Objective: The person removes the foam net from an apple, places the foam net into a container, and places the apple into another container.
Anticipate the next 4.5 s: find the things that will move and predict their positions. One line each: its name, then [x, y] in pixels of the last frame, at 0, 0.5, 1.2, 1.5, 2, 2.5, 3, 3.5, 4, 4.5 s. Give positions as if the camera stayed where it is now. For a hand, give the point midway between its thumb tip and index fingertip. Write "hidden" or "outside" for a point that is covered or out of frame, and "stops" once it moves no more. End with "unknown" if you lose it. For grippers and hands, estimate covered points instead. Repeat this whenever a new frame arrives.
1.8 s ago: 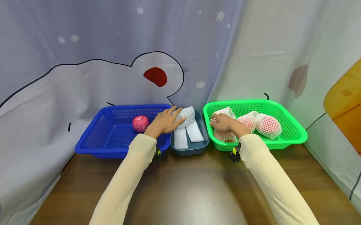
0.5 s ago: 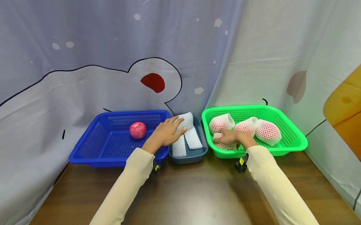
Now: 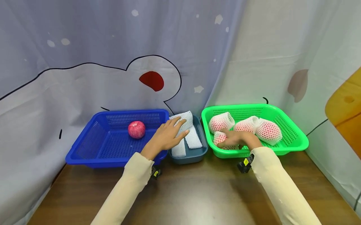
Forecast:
red-orange apple: [225, 141] [224, 140] [229, 138] [229, 136] [229, 137] [227, 138] [223, 142] [218, 151] [213, 158] [211, 164]
white foam net: [223, 141] [222, 139] [228, 138] [228, 136] [228, 137] [226, 138] [223, 142] [217, 150] [212, 158] [210, 164]
left hand: [187, 126] [191, 129] [196, 137] [197, 139] [198, 144] [198, 147] [198, 150] [195, 152] [192, 154] [192, 156]
right hand: [217, 136] [218, 136] [225, 133] [226, 132] [226, 132] [223, 133] [219, 138] [214, 147] [209, 154] [207, 161]

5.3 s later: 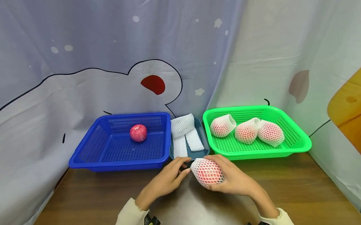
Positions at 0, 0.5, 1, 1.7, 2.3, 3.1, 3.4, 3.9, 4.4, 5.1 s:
red-orange apple: [208, 173] [208, 176] [206, 180] [205, 183] [204, 184] [203, 182] [202, 181] [201, 179] [201, 181] [199, 181]
white foam net: [208, 173] [206, 176] [205, 180] [203, 182] [203, 184] [202, 181] stops
left hand: [190, 164] [188, 165] [187, 171] [188, 172] [187, 173] [187, 174] [188, 175] [188, 176] [189, 176] [190, 178]
right hand: [204, 170] [203, 174] [202, 178] [202, 181] [202, 182] [203, 178] [206, 178] stops

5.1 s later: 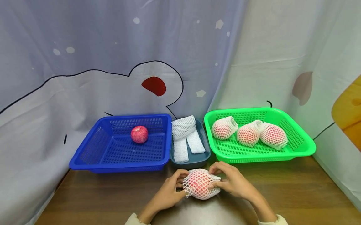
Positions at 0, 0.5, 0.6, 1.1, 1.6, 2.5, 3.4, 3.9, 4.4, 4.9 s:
red-orange apple: [199, 184] [198, 185] [198, 186] [198, 186] [198, 187] [193, 186] [189, 183] [187, 181] [187, 183] [187, 185]
left hand: [190, 181] [191, 181] [191, 181] [190, 182] [191, 182] [192, 182] [188, 178] stops
right hand: [209, 179] [209, 180] [209, 180] [209, 179] [211, 181] [207, 183] [204, 182] [202, 182] [203, 181] [204, 176]

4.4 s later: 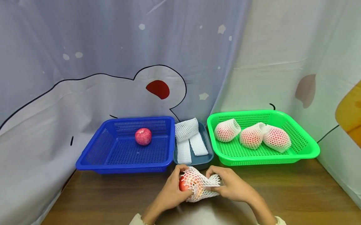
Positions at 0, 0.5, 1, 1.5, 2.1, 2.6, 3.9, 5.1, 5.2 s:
red-orange apple: [190, 184] [190, 186] [190, 188] [188, 187] [187, 187] [184, 186] [182, 184] [176, 177] [176, 176]
white foam net: [200, 184] [201, 182] [203, 177] [204, 173] [205, 162] [206, 158] [201, 150] [199, 146] [198, 145]
left hand: [190, 178] [190, 177] [191, 178] [189, 178] [189, 178] [186, 177] [185, 177] [179, 171] [179, 171]
right hand: [206, 182] [207, 178] [208, 165] [210, 160] [214, 153] [215, 149] [210, 139] [206, 134] [205, 133]

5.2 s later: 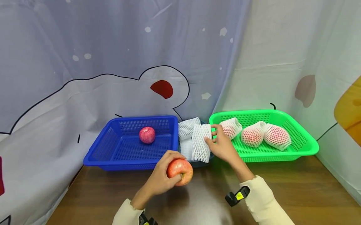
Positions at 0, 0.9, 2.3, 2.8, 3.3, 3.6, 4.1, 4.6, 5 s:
red-orange apple: [180, 172] [177, 167] [169, 156] [166, 152] [165, 150] [164, 147] [159, 142] [156, 137] [155, 135]
left hand: [183, 166] [180, 162] [173, 152] [169, 147] [169, 145] [169, 143] [164, 139] [161, 135] [160, 133]
right hand: [208, 131] [203, 128] [198, 132] [198, 135] [200, 136] [200, 137] [199, 138] [201, 143] [201, 141]

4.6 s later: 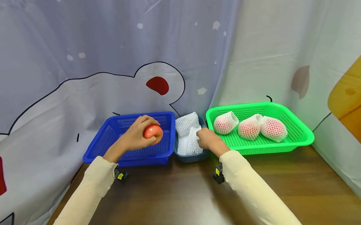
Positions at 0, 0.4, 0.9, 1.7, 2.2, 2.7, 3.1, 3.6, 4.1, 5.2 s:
red-orange apple: [153, 134] [151, 132] [153, 131] [155, 129] [155, 127] [156, 126] [157, 127] [158, 128] [158, 129] [159, 133]
left hand: [158, 131] [157, 129] [160, 130] [161, 128] [161, 125] [163, 125] [163, 126] [164, 128] stops
right hand: [198, 139] [198, 136] [196, 133] [199, 139] [197, 149] [197, 156] [196, 162] [195, 164] [194, 166] [197, 159]

